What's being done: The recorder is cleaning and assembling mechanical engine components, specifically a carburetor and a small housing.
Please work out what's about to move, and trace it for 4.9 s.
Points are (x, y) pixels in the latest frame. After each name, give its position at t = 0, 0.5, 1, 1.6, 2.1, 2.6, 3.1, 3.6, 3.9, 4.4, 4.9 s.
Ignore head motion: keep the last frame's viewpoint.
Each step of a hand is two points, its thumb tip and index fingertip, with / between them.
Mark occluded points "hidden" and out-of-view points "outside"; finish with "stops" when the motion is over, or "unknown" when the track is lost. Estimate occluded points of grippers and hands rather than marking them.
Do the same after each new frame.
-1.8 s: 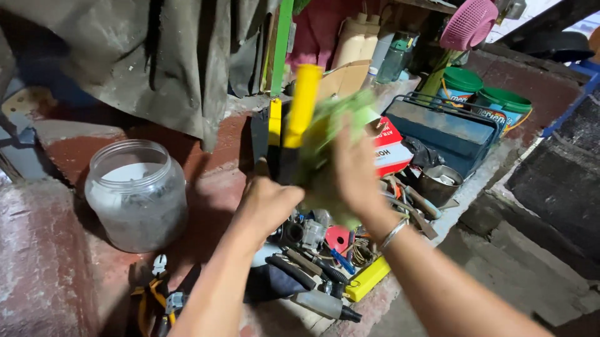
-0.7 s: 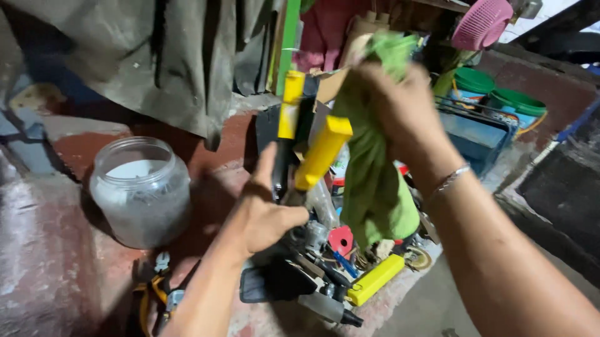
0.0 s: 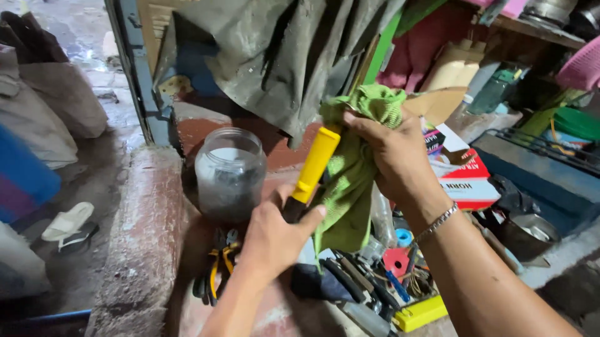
hand riveter with yellow grips: (298, 197) (298, 203) (289, 204) (299, 229) (321, 245) (370, 256) (251, 277) (260, 270) (257, 277) stops
green cloth: (354, 164) (355, 176) (381, 180) (345, 232) (357, 245) (423, 242) (411, 242) (409, 228) (413, 211) (446, 197) (470, 185)
grey metal carburetor: (365, 245) (365, 245) (365, 245) (365, 245) (365, 245) (365, 245) (365, 245) (365, 245) (370, 246) (377, 247) (403, 228)
left hand: (322, 210)/(304, 191) (309, 218)/(287, 214) (304, 219)/(280, 211) (315, 237)/(293, 230) (328, 256)/(306, 250) (361, 274)/(342, 249) (254, 290)/(215, 266) (269, 258)/(253, 246) (379, 233)/(356, 227) (383, 240)/(357, 235) (419, 229)/(384, 226)
right hand: (353, 117)/(355, 105) (342, 142)/(337, 128) (368, 164)/(364, 141) (341, 165)/(330, 169) (355, 192)/(339, 187) (397, 201)/(380, 196) (393, 203)/(386, 197) (399, 184)/(393, 185) (432, 159)/(416, 166) (472, 160)/(459, 163) (490, 159)/(465, 162)

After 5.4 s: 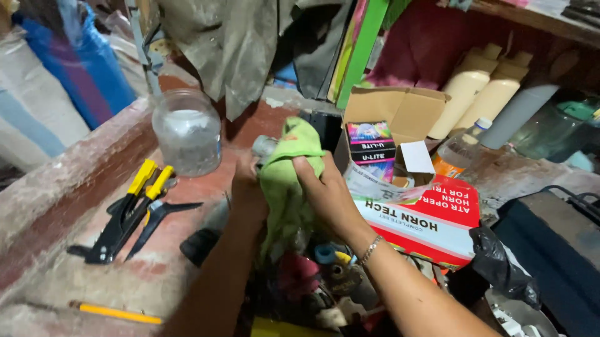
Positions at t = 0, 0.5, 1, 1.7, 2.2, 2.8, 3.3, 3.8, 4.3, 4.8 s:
green cloth: (289, 178) (282, 164) (291, 177) (294, 176) (293, 171) (274, 150) (308, 159) (261, 157) (317, 166) (318, 144)
grey metal carburetor: (267, 152) (233, 126) (212, 127) (226, 139) hidden hidden (206, 83) (205, 90) (216, 105) (198, 87)
left hand: (264, 158)/(276, 157) (259, 138)/(260, 133) (233, 128)/(244, 117) (255, 99)/(269, 124) (253, 101)/(261, 109) (239, 76)/(245, 63) (235, 57)/(245, 46) (235, 93)/(239, 78) (248, 131)/(262, 120) (209, 95)/(234, 102)
right hand: (296, 160)/(302, 147) (301, 146)/(296, 143) (311, 142)/(302, 137) (297, 149)/(304, 142) (302, 143)/(303, 137) (296, 111)/(298, 105) (332, 129)/(343, 113) (256, 149)/(273, 126) (315, 149)/(330, 138) (330, 116)/(340, 105)

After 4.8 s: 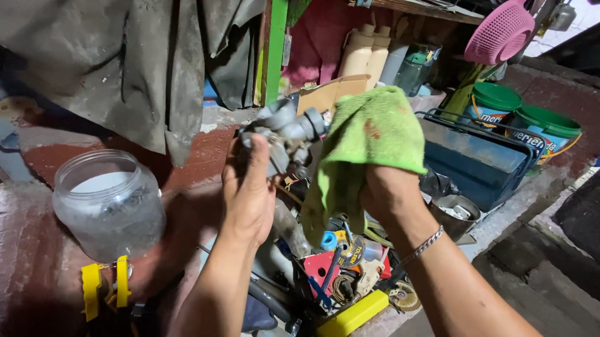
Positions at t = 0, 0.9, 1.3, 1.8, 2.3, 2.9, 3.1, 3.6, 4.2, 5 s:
green cloth: (361, 150) (293, 172) (319, 161) (334, 168) (315, 165) (333, 166) (344, 170) (302, 177) (273, 219) (342, 173)
grey metal carburetor: (281, 139) (255, 120) (273, 125) (289, 132) (284, 156) (273, 147) (270, 139) (257, 144) (233, 159) (259, 167)
left hand: (257, 143)/(263, 142) (275, 129)/(238, 122) (300, 143)/(264, 115) (315, 150)/(285, 115) (305, 176)/(285, 121) (294, 178)/(276, 114) (291, 169)/(258, 113) (286, 160)/(252, 120) (242, 155)/(240, 144) (272, 176)/(252, 140)
right hand: (370, 122)/(364, 111) (284, 199)/(285, 133) (310, 187)/(307, 111) (314, 168)/(312, 127) (312, 146)/(314, 108) (341, 158)/(330, 130) (363, 135)/(353, 118) (303, 175)/(297, 151) (269, 213)/(266, 160) (357, 152)/(344, 145)

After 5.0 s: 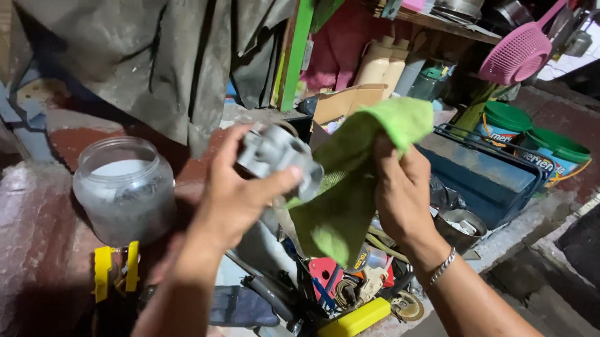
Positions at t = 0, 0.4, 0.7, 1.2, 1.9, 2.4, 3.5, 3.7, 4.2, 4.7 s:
green cloth: (356, 173) (300, 177) (328, 203) (338, 223) (277, 238) (338, 168) (339, 216) (351, 209) (336, 230) (357, 229)
grey metal carburetor: (278, 161) (300, 198) (297, 187) (309, 213) (173, 255) (91, 265) (74, 263) stops
left hand: (292, 170)/(274, 134) (329, 217)/(301, 157) (312, 203)/(284, 165) (356, 226)/(317, 196) (243, 257)/(204, 235) (122, 260)/(103, 237) (298, 306)/(298, 280) (298, 299)/(295, 270) (292, 268)/(268, 272) (312, 294)/(304, 273)
right hand: (373, 153)/(360, 146) (303, 156)/(284, 156) (333, 175)/(308, 178) (341, 203)/(326, 202) (296, 189)/(276, 191) (364, 133)/(352, 133) (367, 183)/(354, 179) (382, 181)/(368, 177) (355, 202)/(344, 202) (384, 194)/(370, 193)

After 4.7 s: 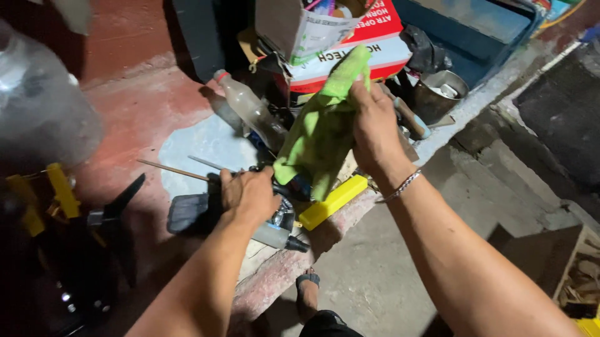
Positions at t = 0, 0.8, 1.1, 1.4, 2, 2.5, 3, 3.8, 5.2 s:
green cloth: (323, 126) (261, 169) (270, 181) (249, 158) (279, 168) (283, 144) (270, 131) (236, 130) (314, 164)
long screwdriver with black handle: (246, 176) (201, 184) (198, 173) (198, 130) (237, 123) (252, 92) (258, 92) (278, 109) hidden
left hand: (277, 198)/(266, 177) (235, 202)/(235, 191) (233, 183)/(241, 174) (222, 141)/(233, 130) (254, 140)/(255, 128) (266, 132)/(262, 143) (260, 146)/(249, 150) (264, 152)/(267, 159) (216, 234)/(205, 222)
right hand: (358, 80)/(341, 79) (261, 199)/(262, 186) (261, 200)/(251, 174) (262, 160)/(258, 145) (275, 149)/(290, 157) (279, 110)/(277, 140) (273, 109)/(259, 124) (264, 102)/(254, 112) (325, 118)/(306, 123)

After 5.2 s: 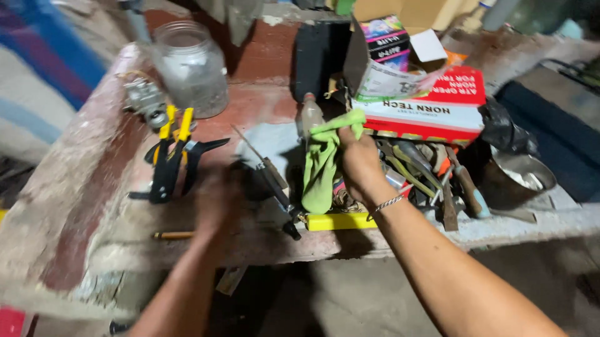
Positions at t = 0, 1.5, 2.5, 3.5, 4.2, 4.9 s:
green cloth: (323, 161) (316, 165) (297, 129) (300, 151) (296, 167) (278, 151)
rusty file with brown handle: (264, 161) (262, 165) (299, 164) (194, 162) stops
curved black handle: (277, 192) (277, 192) hidden (256, 186) (259, 194) (244, 207)
left hand: (236, 177)/(235, 167) (257, 154)/(234, 134) (248, 153)/(251, 148) (218, 171)/(225, 162) (234, 192)/(240, 182) (207, 202)/(220, 190)
right hand: (343, 127)/(330, 128) (350, 154)/(335, 152) (301, 125)/(296, 129) (326, 141)/(331, 130) (300, 166)/(307, 160) (258, 197)/(263, 172)

